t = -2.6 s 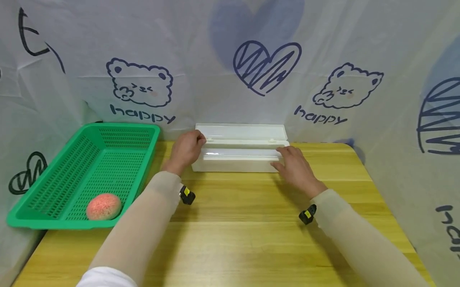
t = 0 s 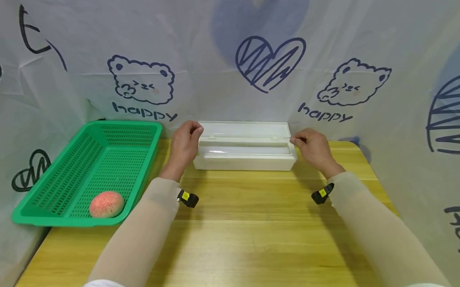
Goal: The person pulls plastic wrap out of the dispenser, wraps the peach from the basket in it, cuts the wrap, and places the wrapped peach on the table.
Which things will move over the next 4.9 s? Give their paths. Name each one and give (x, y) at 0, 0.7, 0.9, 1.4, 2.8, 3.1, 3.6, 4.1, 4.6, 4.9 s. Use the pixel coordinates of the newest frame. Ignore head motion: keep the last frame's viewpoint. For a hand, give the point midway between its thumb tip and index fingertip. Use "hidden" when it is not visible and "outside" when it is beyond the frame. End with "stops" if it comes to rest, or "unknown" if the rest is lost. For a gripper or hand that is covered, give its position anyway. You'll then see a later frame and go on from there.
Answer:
clear plastic wrap sheet: (245, 142) (247, 144) (248, 144) (250, 146) (254, 174) (254, 182) (253, 200) (247, 220) (247, 225) (246, 225)
left hand: (201, 130) (196, 138) (193, 139) (190, 144) (179, 207) (171, 216) (163, 244) (178, 279) (190, 284) outside
right hand: (287, 140) (299, 135) (303, 134) (313, 134) (345, 171) (352, 182) (347, 219) (321, 274) (310, 279) (300, 281)

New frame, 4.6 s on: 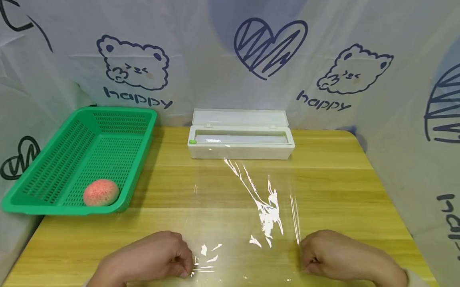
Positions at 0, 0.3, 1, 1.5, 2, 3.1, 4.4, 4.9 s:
left hand: (187, 270) (188, 275) (191, 270) (188, 274) (197, 249) (193, 247) (200, 226) (200, 226)
right hand: (305, 264) (295, 266) (287, 259) (291, 263) (289, 264) (280, 245) (277, 234) (277, 235)

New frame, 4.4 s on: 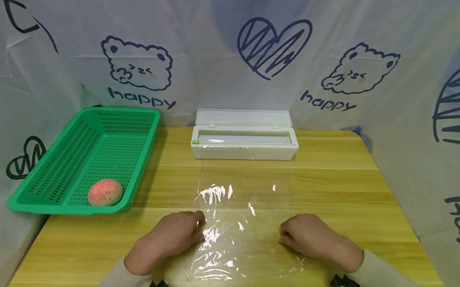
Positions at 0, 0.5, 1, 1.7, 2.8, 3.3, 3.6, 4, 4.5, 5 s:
pink and cream peach: (105, 193) (105, 193) (105, 193) (105, 193) (105, 193) (106, 193) (107, 191) (101, 167) (192, 184) (244, 229)
left hand: (203, 227) (203, 226) (203, 224) (176, 190) (119, 174) (118, 182) (116, 183) (110, 163) (194, 181) (245, 222)
right hand: (280, 236) (280, 236) (280, 236) (280, 235) (271, 206) (269, 206) (270, 206) (271, 205) (270, 206) (269, 212)

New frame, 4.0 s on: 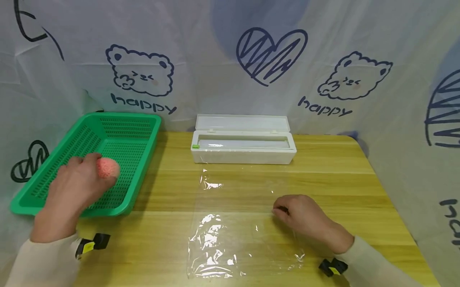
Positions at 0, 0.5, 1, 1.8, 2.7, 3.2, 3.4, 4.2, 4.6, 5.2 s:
pink and cream peach: (103, 171) (192, 187) (243, 232) (245, 241) (246, 243) stops
left hand: (112, 167) (194, 185) (244, 225) (246, 234) (247, 239) (226, 247) (206, 264) (198, 265) (198, 247) (238, 247)
right hand: (270, 208) (269, 210) (268, 216) (267, 219) (267, 232) (278, 244) (285, 254) (289, 255) (288, 245) (286, 242)

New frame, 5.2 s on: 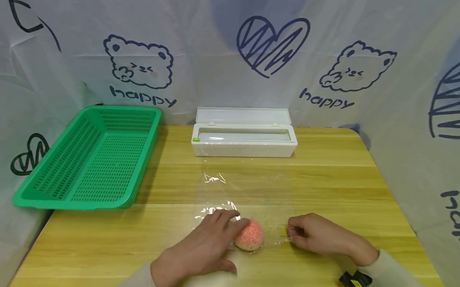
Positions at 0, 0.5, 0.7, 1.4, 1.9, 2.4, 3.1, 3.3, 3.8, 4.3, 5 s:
pink and cream peach: (249, 235) (249, 234) (249, 230) (247, 223) (246, 218) (245, 216) (245, 214) (245, 212) (247, 210) (247, 206) (244, 199)
clear plastic wrap sheet: (245, 199) (245, 198) (245, 196) (245, 192) (245, 189) (245, 186) (245, 185) (245, 183) (245, 181) (245, 177) (245, 174)
left hand: (239, 238) (250, 230) (249, 226) (247, 214) (246, 208) (248, 207) (238, 192) (239, 199) (244, 210) (243, 204) (243, 197)
right hand: (287, 234) (288, 231) (288, 229) (287, 217) (288, 206) (245, 216) (243, 209) (243, 207) (244, 201) (243, 196) (247, 184)

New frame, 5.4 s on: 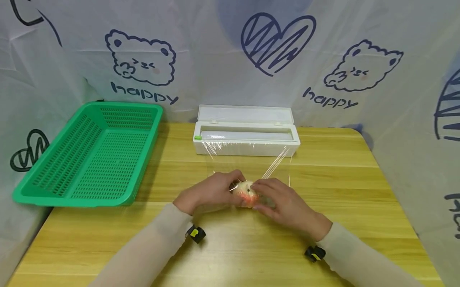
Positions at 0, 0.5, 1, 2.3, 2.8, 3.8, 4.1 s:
pink and cream peach: (245, 195) (245, 191) (244, 188) (244, 183) (244, 182) (244, 177) (245, 173)
clear plastic wrap sheet: (247, 171) (247, 169) (246, 167) (244, 166) (245, 164) (246, 161) (247, 160)
left hand: (243, 192) (242, 186) (240, 184) (208, 179) (238, 174) (246, 174) (244, 169)
right hand: (250, 194) (247, 193) (245, 188) (244, 178) (244, 178) (252, 167) (248, 171)

